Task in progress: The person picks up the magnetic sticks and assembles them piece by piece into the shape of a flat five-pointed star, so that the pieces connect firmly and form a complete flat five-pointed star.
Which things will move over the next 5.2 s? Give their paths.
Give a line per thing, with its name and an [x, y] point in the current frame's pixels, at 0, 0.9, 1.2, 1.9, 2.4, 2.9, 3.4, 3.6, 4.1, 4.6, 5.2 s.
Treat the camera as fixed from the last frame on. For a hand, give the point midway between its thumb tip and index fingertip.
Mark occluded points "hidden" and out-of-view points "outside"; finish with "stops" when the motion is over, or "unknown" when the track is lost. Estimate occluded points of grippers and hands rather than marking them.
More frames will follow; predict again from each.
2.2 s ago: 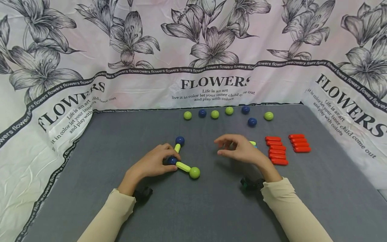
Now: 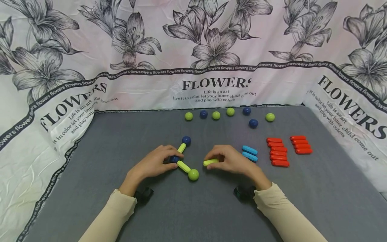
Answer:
lime green magnetic stick: [210, 162] [202, 172] stops
right hand: [208, 164] [201, 174] [201, 173] [201, 173] [201, 173] [201, 172] [201, 172] [201, 171] [202, 170] [204, 162] [219, 119]

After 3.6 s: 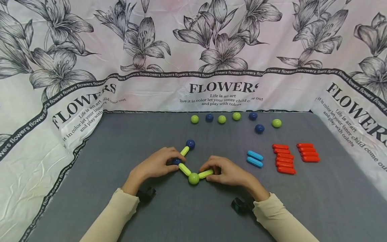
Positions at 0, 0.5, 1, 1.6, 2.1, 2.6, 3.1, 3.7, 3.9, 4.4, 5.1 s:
magnetic stick and ball assembly: [184, 169] [184, 170] [184, 170] [184, 169] [184, 170] [184, 170] [184, 170] [183, 168] [193, 177] stops
green magnetic ball: [222, 120] [222, 120] [222, 120] [222, 120] [222, 119] [219, 124] [217, 127] [215, 144] [214, 150] [214, 155] [214, 163]
right hand: [206, 174] [206, 173] [209, 165] [225, 122] [223, 118] [219, 123] [218, 126] [215, 143] [215, 148] [215, 155] [216, 163]

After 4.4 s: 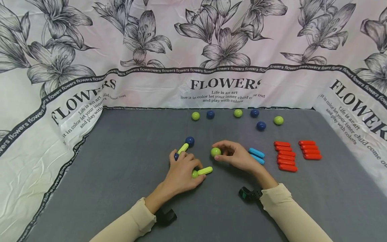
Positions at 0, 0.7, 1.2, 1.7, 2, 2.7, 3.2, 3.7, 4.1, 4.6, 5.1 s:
magnetic stick and ball assembly: [195, 173] [194, 172] [184, 166] [183, 166] [183, 169] stops
green magnetic ball: [216, 153] [216, 161] [215, 160] [213, 158] [213, 158] [213, 162] stops
left hand: [206, 172] [206, 170] [187, 150] [184, 152] stops
right hand: [217, 152] [218, 160] [216, 159] [216, 157] [216, 158] [215, 161] [216, 162] [215, 162] [230, 147] [254, 148] [252, 149]

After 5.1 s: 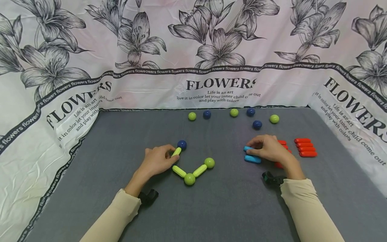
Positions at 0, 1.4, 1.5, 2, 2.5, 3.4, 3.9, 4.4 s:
green magnetic ball: [209, 163] [211, 171] [210, 171] [210, 170] [209, 163] stops
light blue magnetic stick: [249, 149] [198, 145] [198, 145] [196, 145] [192, 141] [188, 142] stops
right hand: [248, 148] [199, 146] [199, 146] [202, 144] [212, 156] [222, 149] [241, 148] [247, 158]

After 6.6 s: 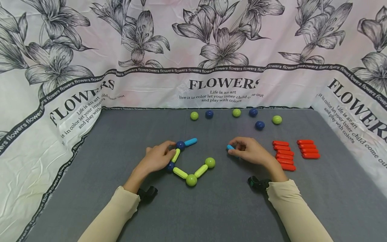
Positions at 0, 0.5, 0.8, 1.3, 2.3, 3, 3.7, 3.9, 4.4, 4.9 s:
magnetic stick and ball assembly: [180, 173] [180, 173] [180, 173] [180, 175] [183, 183] [185, 184] stops
light blue magnetic stick: [190, 142] [190, 142] [191, 143] [192, 144] [187, 148] [187, 148] [185, 151] stops
light blue magnetic stick: [232, 149] [227, 149] [214, 150] [209, 153] [202, 156] stops
left hand: [179, 147] [182, 150] [183, 150] [183, 150] [186, 153] stops
right hand: [231, 149] [225, 146] [216, 146] [211, 150] [205, 158] [205, 157] [210, 146] [211, 135] [213, 113] [211, 116]

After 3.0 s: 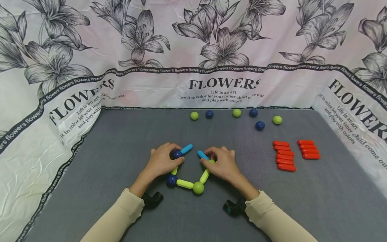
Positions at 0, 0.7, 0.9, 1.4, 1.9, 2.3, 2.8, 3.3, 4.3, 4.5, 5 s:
dark blue magnetic ball: [209, 114] [209, 114] [209, 114] [209, 114] [209, 117] [202, 131] [194, 144] stops
right hand: [205, 157] [210, 146] [212, 135] [213, 113] [212, 116] [205, 130] [196, 143] [202, 152] [209, 158] [212, 163] [213, 163]

